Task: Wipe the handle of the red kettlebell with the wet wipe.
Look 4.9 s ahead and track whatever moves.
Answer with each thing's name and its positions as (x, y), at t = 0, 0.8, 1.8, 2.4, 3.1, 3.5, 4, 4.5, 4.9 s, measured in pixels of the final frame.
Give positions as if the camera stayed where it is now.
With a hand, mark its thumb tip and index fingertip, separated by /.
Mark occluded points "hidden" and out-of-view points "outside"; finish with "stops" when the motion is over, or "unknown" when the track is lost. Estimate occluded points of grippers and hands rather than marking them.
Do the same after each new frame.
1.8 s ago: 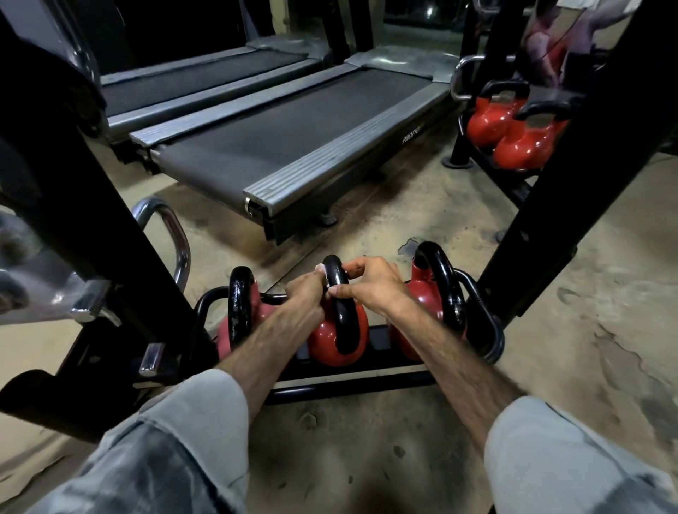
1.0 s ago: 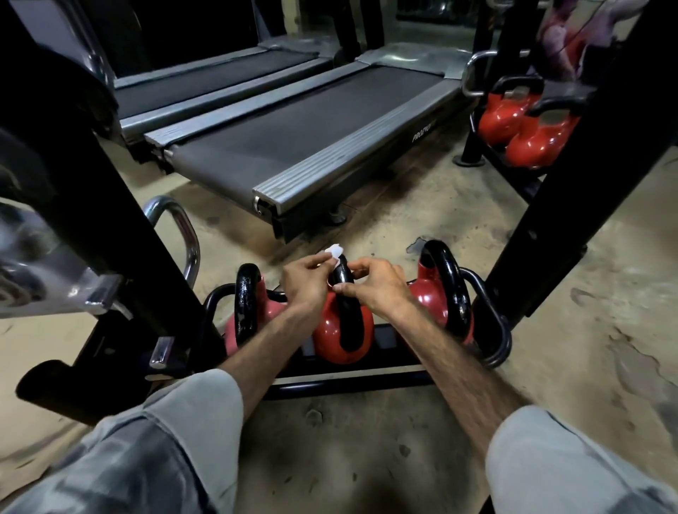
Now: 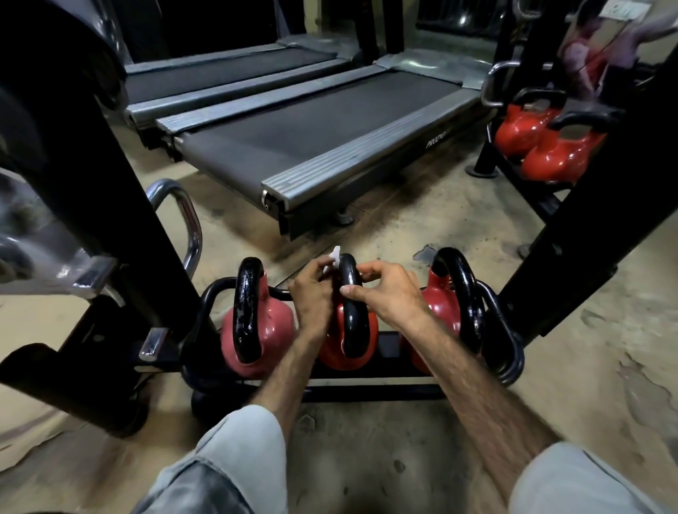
white wet wipe: (335, 255) (352, 238) hidden (359, 260) (355, 263) (353, 260) (357, 264) (439, 269) (489, 319)
left hand: (338, 276)/(338, 262) (347, 245)/(344, 242) (361, 276)/(355, 263) (361, 281)/(359, 263) (357, 282)/(354, 262) (357, 281)/(351, 260) (360, 279)/(354, 261) (366, 284)/(359, 267) (456, 296)/(484, 282)
right hand: (338, 288)/(351, 268) (351, 260)/(358, 234) (346, 268)/(337, 267) (356, 266)/(353, 264) (355, 275)/(350, 258) (348, 270)/(352, 247) (355, 278)/(349, 258) (435, 278)/(449, 259) (493, 324)/(485, 315)

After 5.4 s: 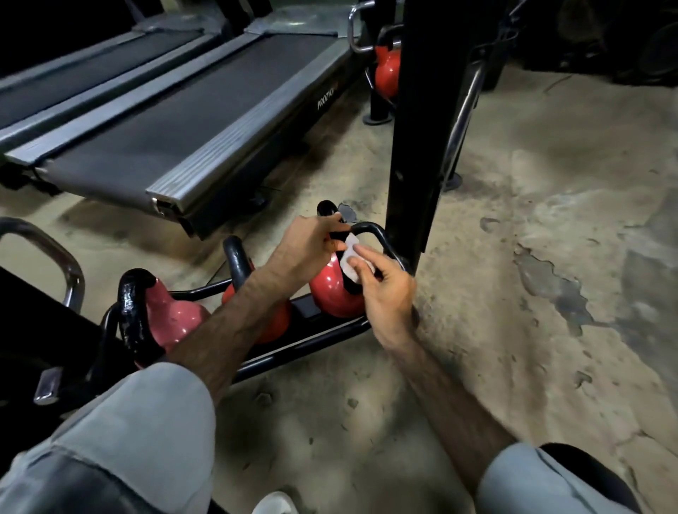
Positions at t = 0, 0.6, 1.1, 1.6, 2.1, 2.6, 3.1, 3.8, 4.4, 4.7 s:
white wet wipe: (351, 258) (357, 257) (332, 236) (333, 234) (336, 275) (335, 259) (342, 275) (346, 228) (338, 213) (334, 199)
left hand: (340, 238)/(346, 220) (337, 242)/(344, 221) (327, 233)/(335, 214) (324, 220)/(332, 211) (330, 277)/(332, 263) (341, 276)/(353, 263) (343, 277)/(341, 269) (342, 233)/(347, 224) (342, 216)/(327, 218) (339, 198)/(324, 208)
right hand: (352, 259)/(355, 245) (361, 256)/(356, 245) (337, 234)/(334, 228) (329, 235)/(328, 219) (353, 280)/(352, 244) (356, 278)/(351, 243) (356, 276)/(350, 242) (367, 265)/(358, 242) (336, 266)/(349, 235) (335, 265)/(349, 236)

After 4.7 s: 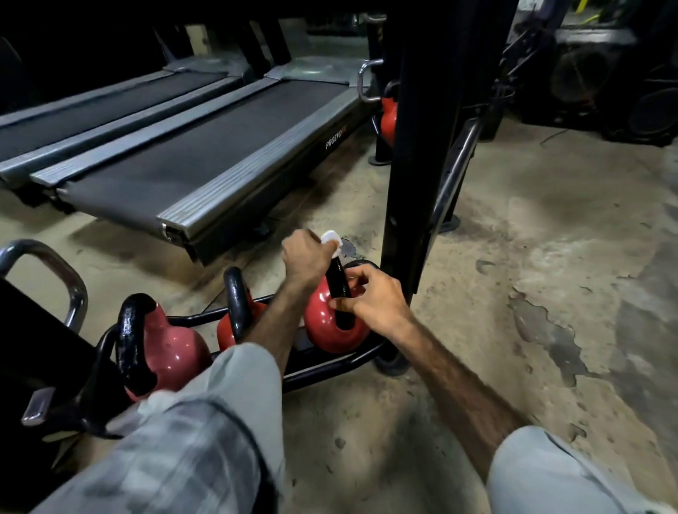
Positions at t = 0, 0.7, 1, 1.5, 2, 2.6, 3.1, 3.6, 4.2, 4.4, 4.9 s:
white wet wipe: (331, 240) (342, 261) (334, 244) (335, 246) (327, 241) (316, 235) (314, 249) (314, 256) stops
left hand: (335, 239)/(322, 247) (335, 266)/(329, 250) (335, 267)/(324, 244) (334, 269)/(323, 242) (334, 269)/(321, 244) (307, 236)/(298, 234) (313, 254)/(312, 255) (316, 261)/(314, 253) (319, 257)/(314, 255) (321, 250)/(315, 248) (317, 263)/(316, 265)
right hand: (328, 303)/(342, 275) (348, 258)/(336, 249) (331, 247)/(326, 237) (323, 242)/(325, 240) (324, 247)/(321, 247) (318, 240)/(308, 236) (312, 254)/(318, 239) (324, 251)/(320, 242) stops

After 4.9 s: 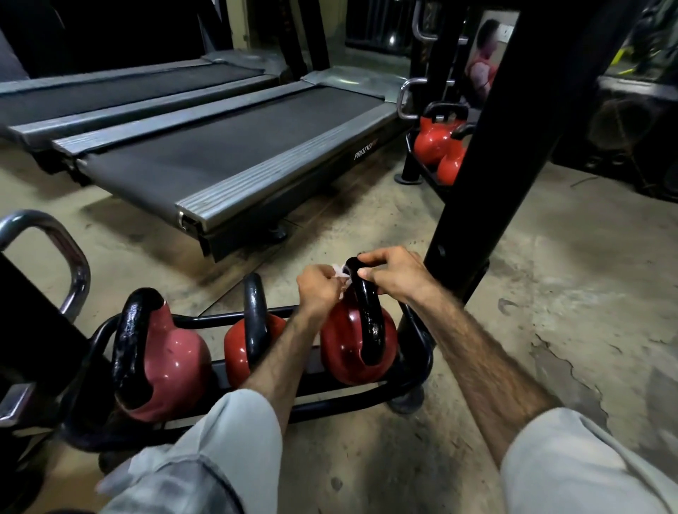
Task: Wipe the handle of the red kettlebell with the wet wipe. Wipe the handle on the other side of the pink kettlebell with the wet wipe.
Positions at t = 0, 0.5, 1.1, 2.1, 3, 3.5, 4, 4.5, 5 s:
white wet wipe: (341, 274) (340, 277) (344, 275) (350, 203) hidden hidden hidden outside outside
left hand: (345, 282)/(344, 285) (345, 291)/(352, 286) (347, 293)/(349, 291) (347, 224)/(364, 208) unknown
right hand: (360, 271)/(358, 258) (359, 270)/(359, 259) (356, 271)/(364, 265) (380, 216)/(370, 175) unknown

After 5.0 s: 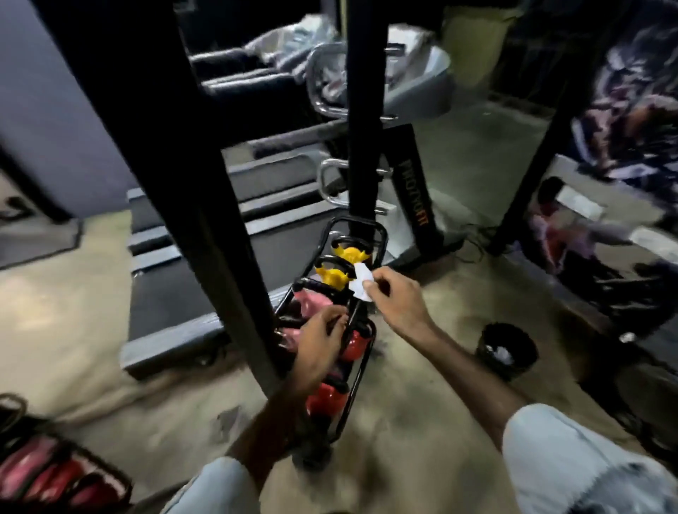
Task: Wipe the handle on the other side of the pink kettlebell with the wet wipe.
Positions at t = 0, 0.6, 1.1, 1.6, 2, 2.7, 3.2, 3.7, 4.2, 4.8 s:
white wet wipe: (362, 282) (315, 293) (318, 314) (317, 314) (315, 318) (315, 320) (322, 326) (320, 317) (322, 337) (316, 335)
left hand: (345, 319)/(350, 316) (304, 328)/(294, 318) (305, 312)/(284, 312) (303, 314)/(277, 309) (306, 313)/(280, 307) (294, 319)/(276, 313) (294, 313)/(276, 309) (323, 310)/(314, 309) (315, 339)/(311, 337) (309, 332)/(306, 331)
right hand: (366, 282)/(369, 286) (324, 290)/(314, 287) (323, 312)/(318, 314) (318, 312)/(319, 314) (319, 317)/(318, 316) (318, 325)/(316, 318) (329, 328)/(326, 322) (331, 323)/(313, 305) (326, 323)/(313, 318) (327, 324)/(314, 317)

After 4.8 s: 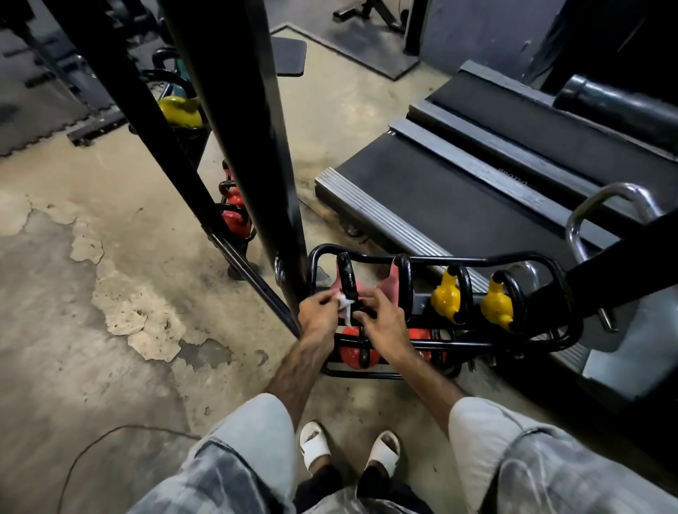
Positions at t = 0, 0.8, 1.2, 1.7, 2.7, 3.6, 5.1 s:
white wet wipe: (344, 307) (346, 274) (355, 264) (350, 268) (355, 278) (349, 247) (350, 262)
left hand: (343, 298)/(343, 294) (355, 270)/(350, 271) (364, 267)/(356, 254) (345, 268)/(351, 267) (347, 286)/(349, 259) (350, 286)/(348, 256) (342, 270)/(349, 257)
right hand: (359, 314)/(360, 295) (345, 310)/(358, 282) (346, 305)/(362, 271) (336, 311)/(348, 282) (366, 286)/(360, 275) (355, 249)/(347, 251) (361, 263)/(364, 254)

